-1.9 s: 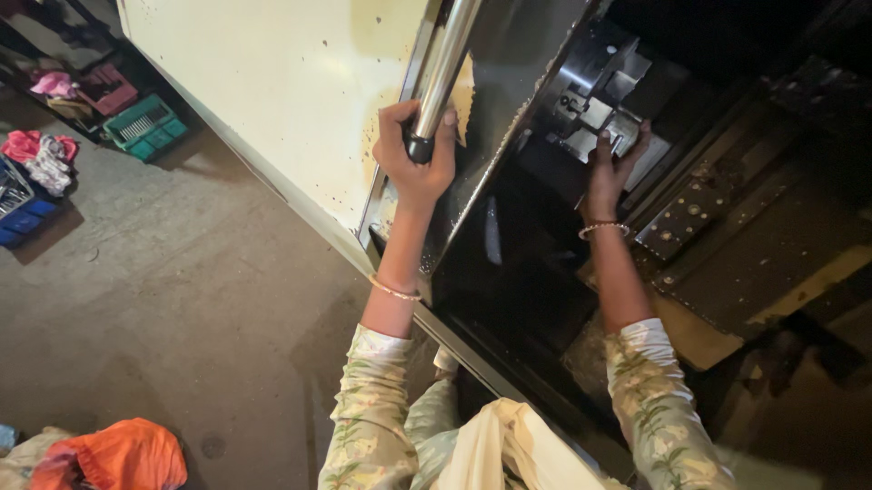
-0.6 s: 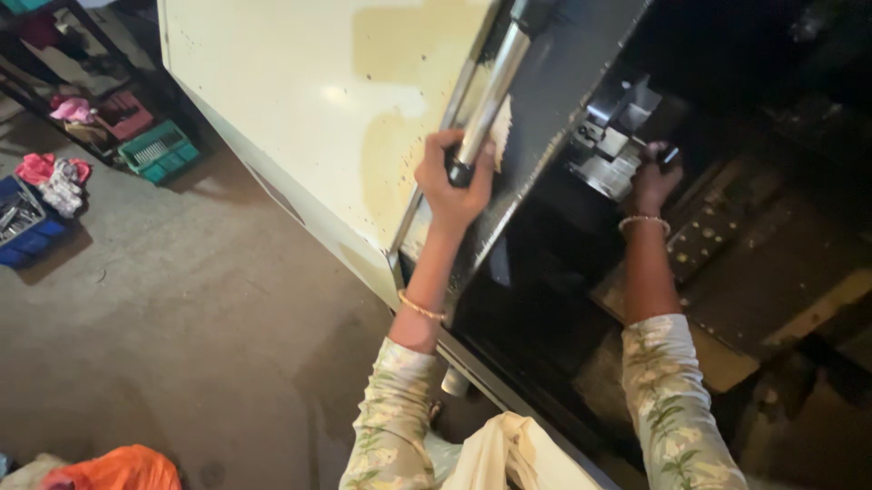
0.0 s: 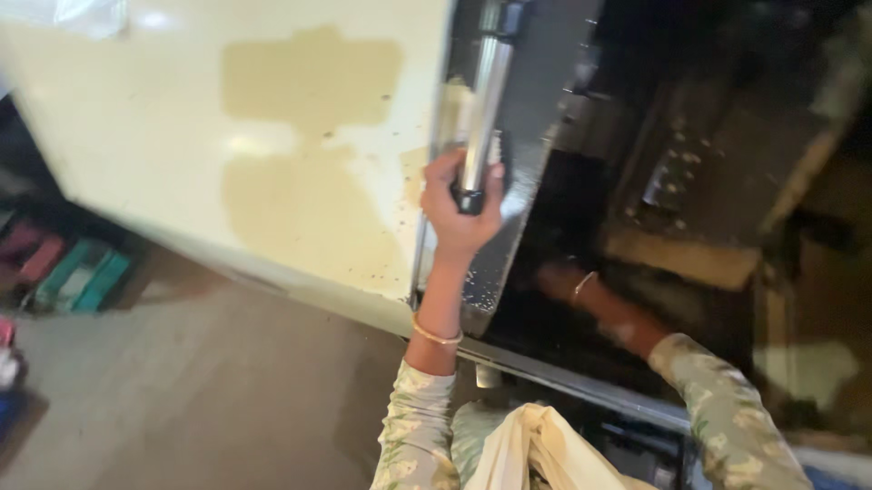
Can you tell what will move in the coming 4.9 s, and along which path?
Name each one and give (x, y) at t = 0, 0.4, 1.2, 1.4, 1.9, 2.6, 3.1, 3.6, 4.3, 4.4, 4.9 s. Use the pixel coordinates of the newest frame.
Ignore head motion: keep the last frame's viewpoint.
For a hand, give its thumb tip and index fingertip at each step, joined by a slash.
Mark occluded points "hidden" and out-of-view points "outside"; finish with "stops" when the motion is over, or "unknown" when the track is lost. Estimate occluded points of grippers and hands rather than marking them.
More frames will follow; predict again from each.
dark sliding machine door with steel handle: (525, 143) (455, 146) (483, 198) (522, 212) (646, 219) (663, 229) (662, 242) (649, 246) stops
small machined steel pin: (598, 251) (587, 361) outside outside outside outside outside outside (726, 489) outside outside
left hand: (498, 169)/(465, 154) (477, 177)/(452, 172) (565, 184)/(549, 172) (648, 202)/(628, 191) (860, 229)/(835, 184) outside/(861, 203) outside/(857, 223) (752, 404)/(756, 415) (683, 469)/(679, 470) (687, 451)/(678, 468) (696, 442)/(685, 464)
right hand: (539, 277)/(532, 273) (596, 373)/(588, 357) outside outside outside outside outside (722, 475)/(750, 483) outside outside outside

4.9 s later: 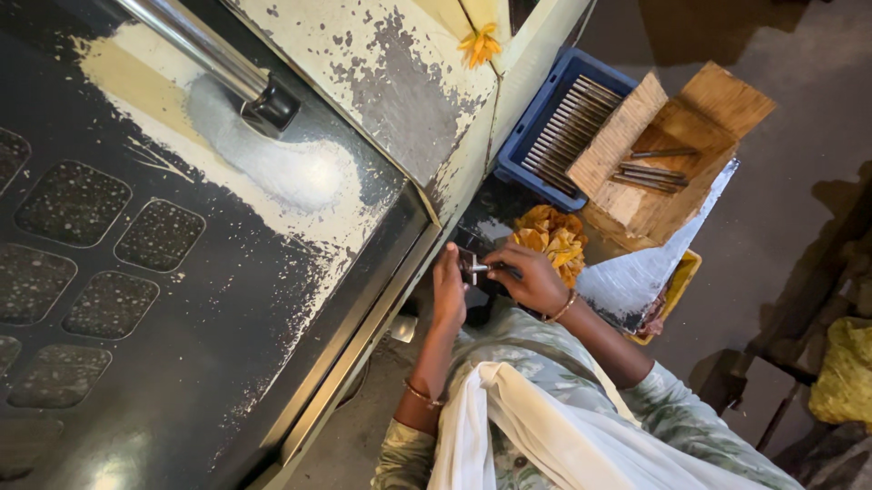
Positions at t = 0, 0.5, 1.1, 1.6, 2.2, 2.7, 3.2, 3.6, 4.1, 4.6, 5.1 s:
small machined steel pin: (481, 268) (486, 265) (474, 272) (472, 269) (485, 264) (500, 241) (586, 79) hidden hidden hidden hidden
orange rag: (552, 241) (552, 241) (552, 241) (552, 241) (552, 241) (552, 241) (552, 241) (552, 241) (567, 256) (524, 264) (454, 283)
small metal gauge block: (467, 267) (463, 265) (460, 264) (467, 264) (469, 256) (452, 264) (416, 307) (423, 295) (493, 228) hidden hidden
left hand: (448, 246)/(462, 260) (444, 245)/(457, 256) (442, 243)/(455, 258) (451, 242)/(461, 262) (453, 236)/(463, 252) (439, 242)/(448, 246) (402, 304)/(408, 303) (413, 292)/(423, 292) (492, 224)/(495, 223) (531, 246)/(526, 229) (453, 249)/(461, 250)
right hand: (491, 277)/(487, 263) (495, 268)/(489, 259) (488, 272)/(478, 265) (486, 270)/(480, 264) (502, 262)/(494, 260) (520, 245)/(506, 242) (578, 88)/(577, 84) (580, 88)/(583, 72) (559, 252)/(563, 238) (542, 242)/(512, 238) (467, 271)/(452, 273)

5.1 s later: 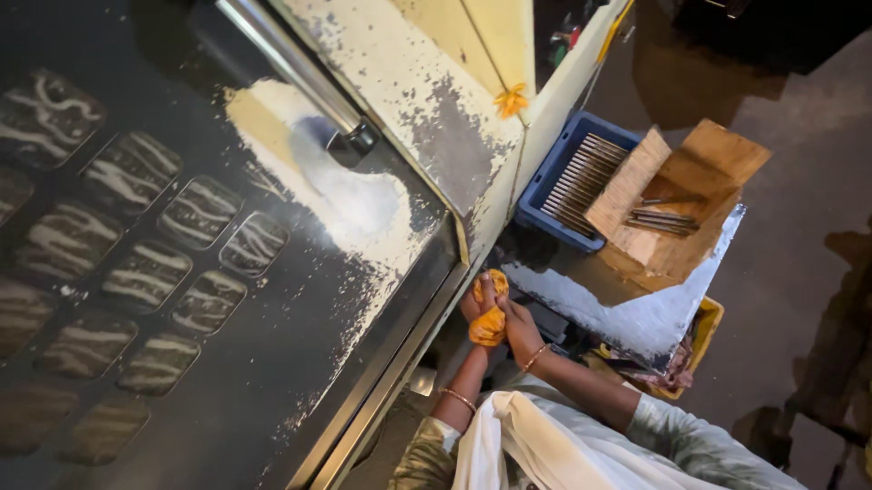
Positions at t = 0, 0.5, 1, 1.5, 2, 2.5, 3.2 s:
orange rag: (489, 309) (494, 314) (496, 317) (476, 287) (514, 286) (540, 301) (584, 290)
left hand: (486, 276)/(493, 279) (477, 285)/(484, 282) (486, 298)/(498, 283) (461, 284)/(470, 270) (498, 291)/(518, 285) (493, 297)/(506, 291) (429, 332)/(436, 317)
right hand: (500, 297)/(485, 302) (493, 325)/(497, 313) (488, 283)/(483, 262) (482, 322)/(477, 300) (523, 290)/(529, 276) (545, 308)/(542, 292) (569, 296)/(580, 291)

